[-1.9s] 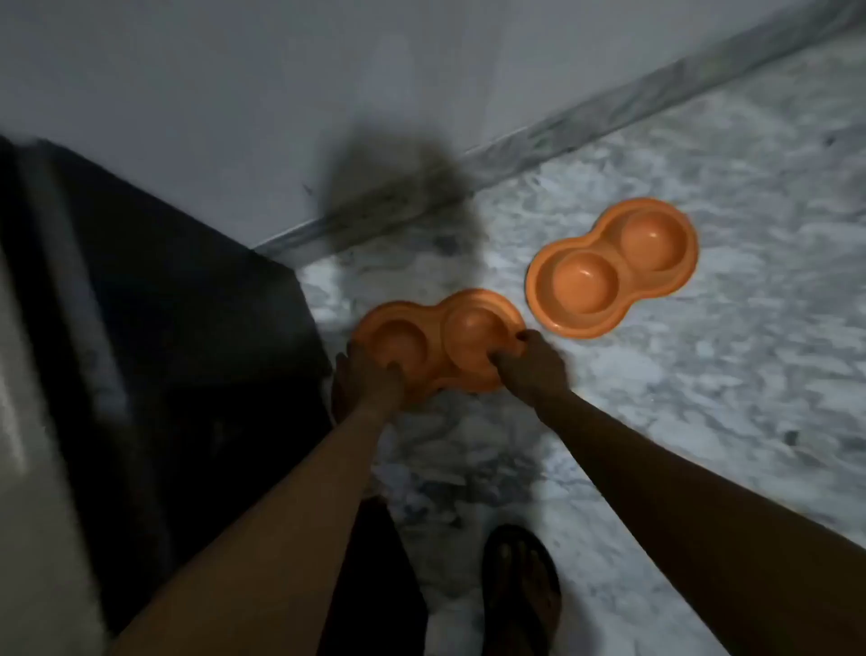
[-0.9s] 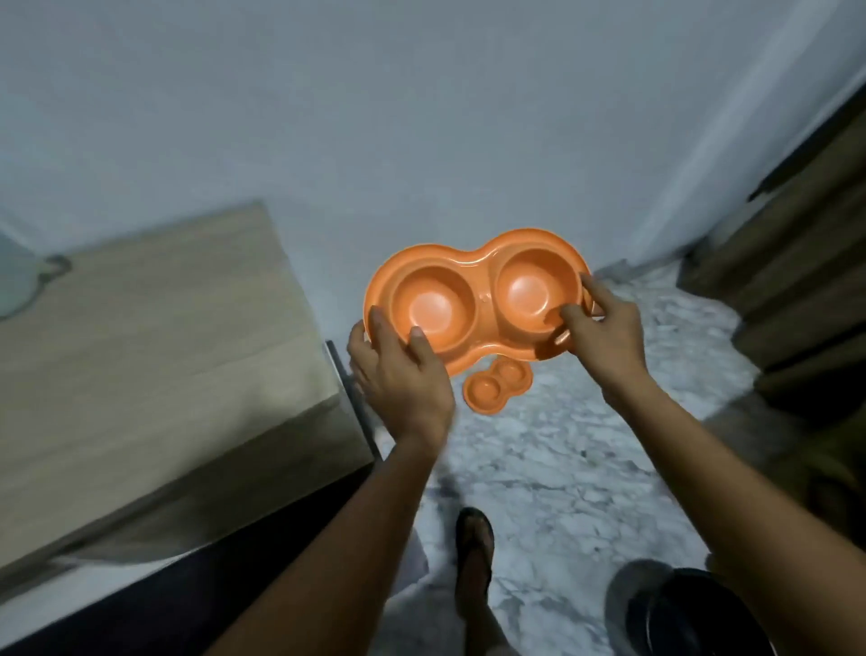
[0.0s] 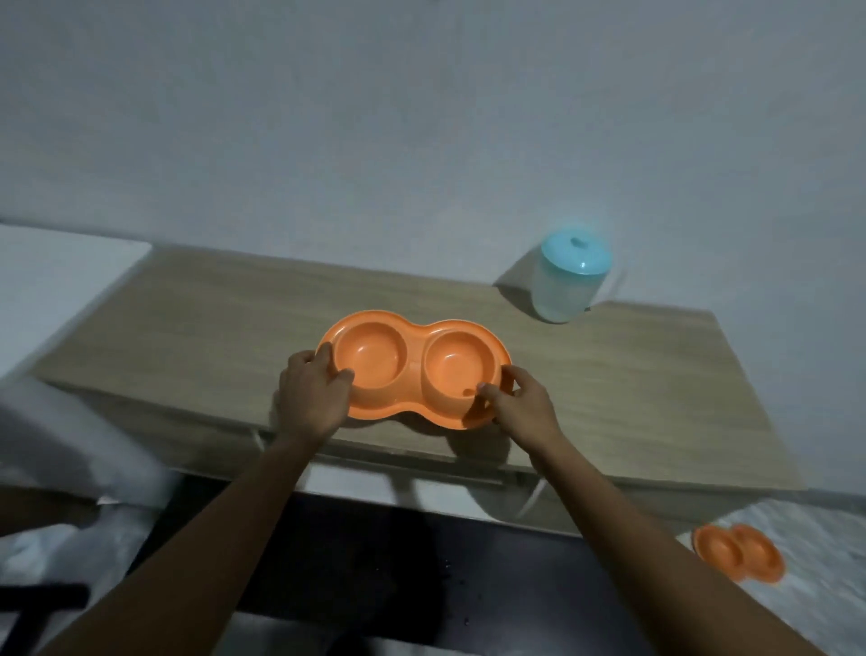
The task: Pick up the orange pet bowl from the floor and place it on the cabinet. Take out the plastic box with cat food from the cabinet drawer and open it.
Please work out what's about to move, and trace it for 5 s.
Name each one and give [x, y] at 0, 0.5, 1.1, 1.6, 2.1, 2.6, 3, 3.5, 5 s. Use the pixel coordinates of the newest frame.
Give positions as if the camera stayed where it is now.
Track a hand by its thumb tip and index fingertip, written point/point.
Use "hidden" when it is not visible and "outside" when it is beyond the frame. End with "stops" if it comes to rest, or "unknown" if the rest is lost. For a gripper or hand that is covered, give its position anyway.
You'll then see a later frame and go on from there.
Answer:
orange double pet bowl: [414, 367] [378, 359] stops
clear plastic cat food box: hidden hidden hidden [346, 439] [348, 443] [310, 516] [253, 441] [225, 337] [231, 293]
clear box lid with blue rim: hidden hidden hidden hidden hidden [316, 497] [260, 422] [232, 325] [237, 284]
left hand: [346, 369]/[331, 349] [322, 353]/[316, 349] [289, 483]/[289, 465] [309, 444]/[305, 442] [318, 443]/[321, 441] [275, 513]/[285, 492] [208, 414]/[216, 414] [200, 322]/[207, 317] [241, 263]/[243, 260]
right hand: [475, 381]/[499, 365] [433, 366]/[453, 363] [364, 497]/[369, 490] [357, 454]/[361, 448] [377, 436]/[368, 442] [347, 522]/[342, 530] [304, 433]/[304, 442] [263, 339]/[263, 343] [240, 311]/[242, 324]

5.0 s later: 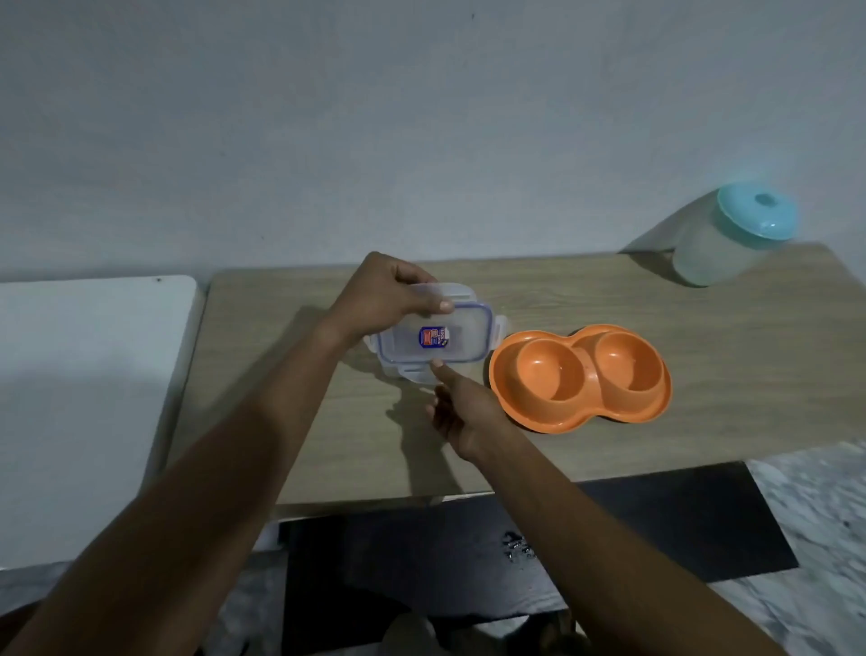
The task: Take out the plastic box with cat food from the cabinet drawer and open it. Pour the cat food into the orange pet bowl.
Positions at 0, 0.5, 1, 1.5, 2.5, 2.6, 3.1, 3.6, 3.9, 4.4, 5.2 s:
clear plastic cat food box: [434, 346] [434, 346] [426, 343] [533, 325] [648, 324] [646, 323] stops
clear box lid with blue rim: [434, 334] [449, 431] [425, 434] stops
left hand: [451, 309]/[441, 301] [446, 475]/[446, 453] [391, 352]/[391, 350] [494, 345]/[490, 336] [594, 419]/[536, 356] [593, 420]/[536, 357] [600, 421]/[540, 356] [596, 419]/[540, 356] stops
right hand: [428, 363]/[429, 377] [473, 436]/[469, 428] [475, 407]/[493, 405] [580, 332]/[573, 321] [666, 342]/[699, 282] [665, 341]/[697, 280] [656, 347]/[683, 285] stops

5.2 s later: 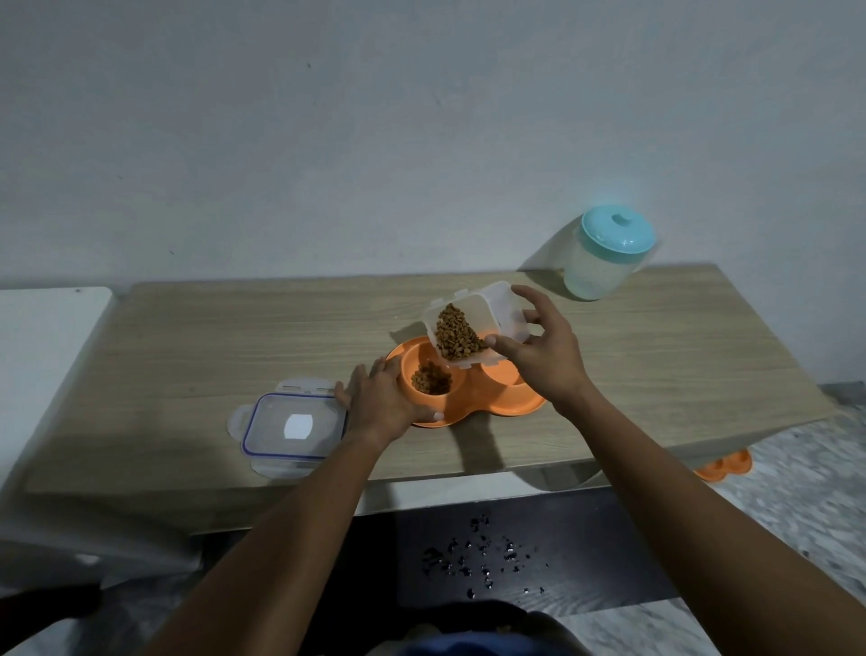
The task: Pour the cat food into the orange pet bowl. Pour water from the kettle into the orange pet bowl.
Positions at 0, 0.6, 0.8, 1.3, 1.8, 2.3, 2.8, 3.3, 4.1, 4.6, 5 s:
clear plastic cat food box: [476, 325] [475, 325] [475, 324] [482, 320] [430, 298] [410, 301] stops
water pitcher with blue lid: [608, 252] [608, 252] [608, 252] [608, 252] [608, 252] [608, 252] [608, 252] [610, 249] [629, 280] [661, 325] [657, 341]
left hand: [445, 413]/[407, 357] [447, 413]/[407, 356] [448, 413]/[409, 358] [452, 407]/[410, 358] [456, 398]/[416, 353] [457, 398]/[413, 354] [511, 390]/[462, 335] [540, 382]/[495, 333] [534, 383]/[486, 321] stops
right hand: [486, 338]/[512, 286] [484, 342]/[507, 286] [483, 340]/[507, 284] [503, 329]/[528, 299] [460, 285]/[464, 288] [444, 292]/[445, 298] [610, 243]/[609, 237] [646, 219]/[639, 237] [666, 255]/[657, 283] [703, 294]/[704, 339] [690, 306]/[695, 351]

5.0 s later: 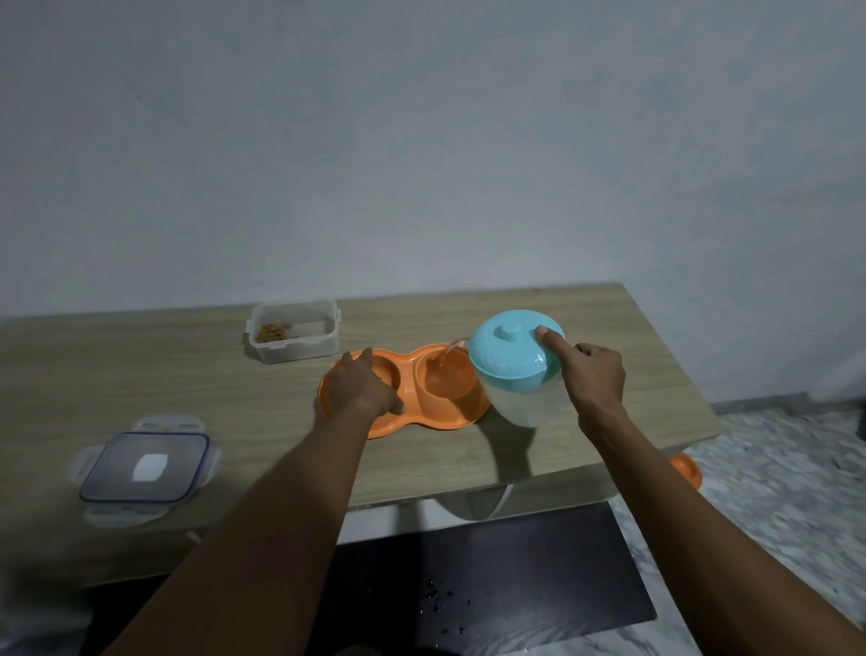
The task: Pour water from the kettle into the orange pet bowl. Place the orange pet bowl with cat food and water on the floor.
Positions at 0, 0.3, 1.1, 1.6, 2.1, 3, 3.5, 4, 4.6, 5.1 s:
orange double pet bowl: [406, 388] [406, 388] [406, 388] [406, 388] [406, 388] [406, 388] [406, 388] [406, 388] [412, 395] [422, 398]
water pitcher with blue lid: [518, 365] [517, 367] [519, 366] [525, 369] [528, 368] [527, 348] [470, 278] [436, 273] [432, 280] [432, 280]
left hand: [404, 411]/[363, 348] [402, 411]/[362, 348] [402, 411]/[364, 348] [402, 411]/[364, 348] [402, 412]/[364, 348] [403, 410]/[365, 346] [405, 411]/[364, 346] [405, 411]/[363, 347] [347, 378]/[340, 384] [345, 390]/[334, 380]
right hand: [539, 329]/[556, 374] [539, 332]/[554, 374] [542, 330]/[556, 371] [548, 331]/[561, 373] [553, 331]/[567, 375] [559, 317]/[587, 360] [496, 246]/[510, 276] [459, 241]/[464, 278] [472, 368]/[479, 382] [495, 392]/[502, 393]

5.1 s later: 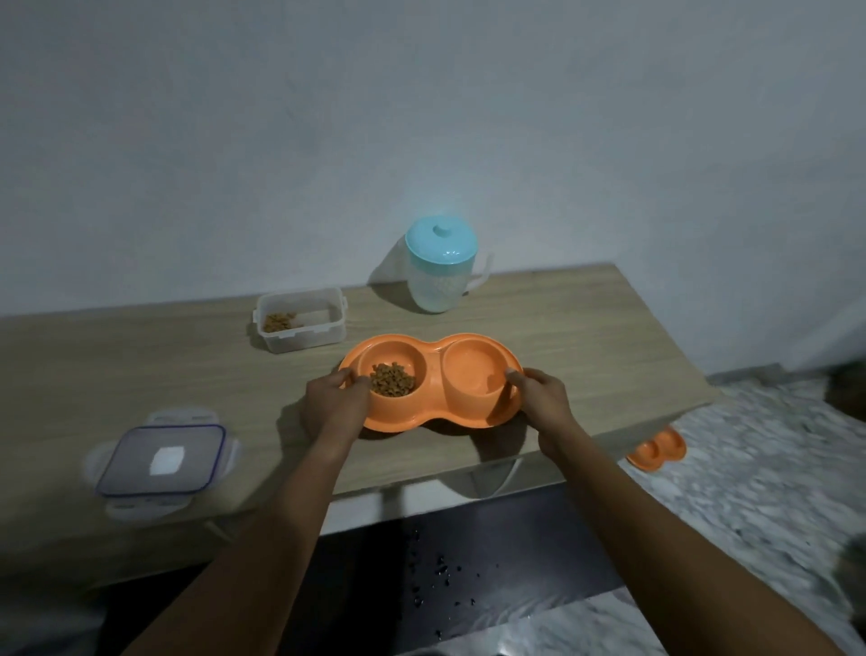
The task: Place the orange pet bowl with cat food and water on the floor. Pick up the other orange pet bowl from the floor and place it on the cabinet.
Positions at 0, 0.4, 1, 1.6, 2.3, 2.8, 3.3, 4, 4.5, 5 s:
orange double pet bowl: [433, 381] [547, 376] [855, 373] [762, 378] [588, 449] [598, 453] stops
orange double pet bowl: [658, 450] [658, 450] [658, 450] [658, 450] [658, 450] [658, 450] [666, 436] [780, 372] outside [671, 433]
left hand: [367, 374]/[353, 366] [495, 375]/[468, 362] [843, 368]/[789, 350] [733, 377]/[721, 368] [573, 455]/[566, 450] [606, 444]/[596, 439] [645, 453]/[624, 448] [739, 370]/[714, 369] [848, 332]/[814, 307] [594, 466]/[544, 425]
right hand: [509, 371]/[514, 372] [641, 368]/[632, 366] outside [833, 385]/[825, 375] [619, 444]/[616, 444] [631, 437]/[631, 432] [677, 437]/[680, 439] [798, 387]/[800, 390] outside [730, 409]/[714, 388]

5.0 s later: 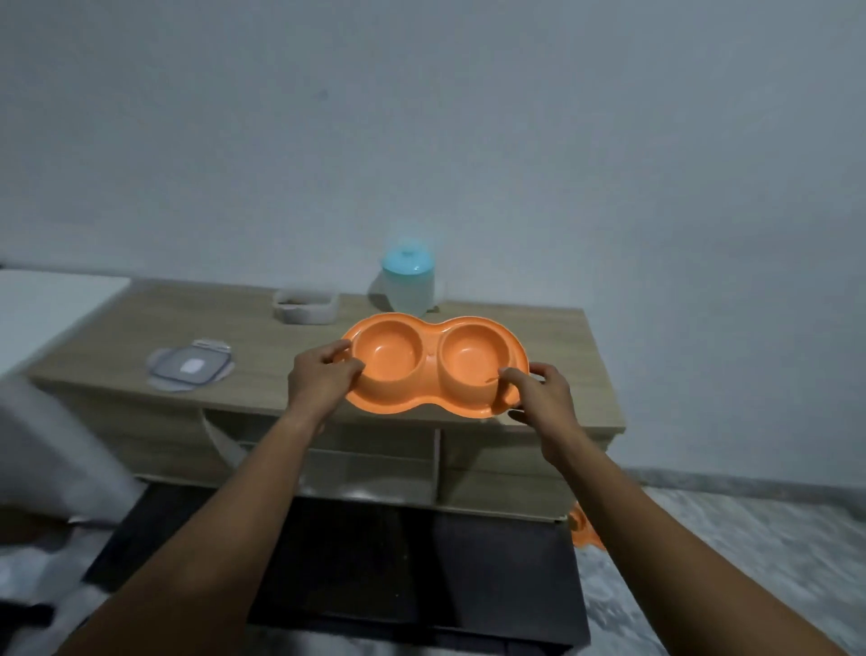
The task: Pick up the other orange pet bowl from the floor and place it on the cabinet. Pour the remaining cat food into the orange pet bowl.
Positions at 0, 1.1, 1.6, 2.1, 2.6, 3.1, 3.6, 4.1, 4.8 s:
orange double pet bowl: [432, 364] [301, 359] [308, 366] stops
clear plastic cat food box: [304, 307] [304, 307] [296, 303] [301, 293] [284, 292] [285, 298] stops
left hand: [362, 365]/[351, 343] [252, 352]/[243, 344] [241, 374]/[255, 331] [241, 374]/[257, 335] [237, 367]/[254, 330] [242, 371]/[258, 324] [238, 376]/[259, 329] stops
right hand: [500, 368]/[518, 366] [342, 351]/[362, 357] [310, 289]/[330, 301] [320, 286]/[314, 300] [294, 283]/[302, 286] [288, 296]/[300, 286] [279, 304]/[303, 286] [278, 307]/[297, 286] [280, 305]/[305, 285]

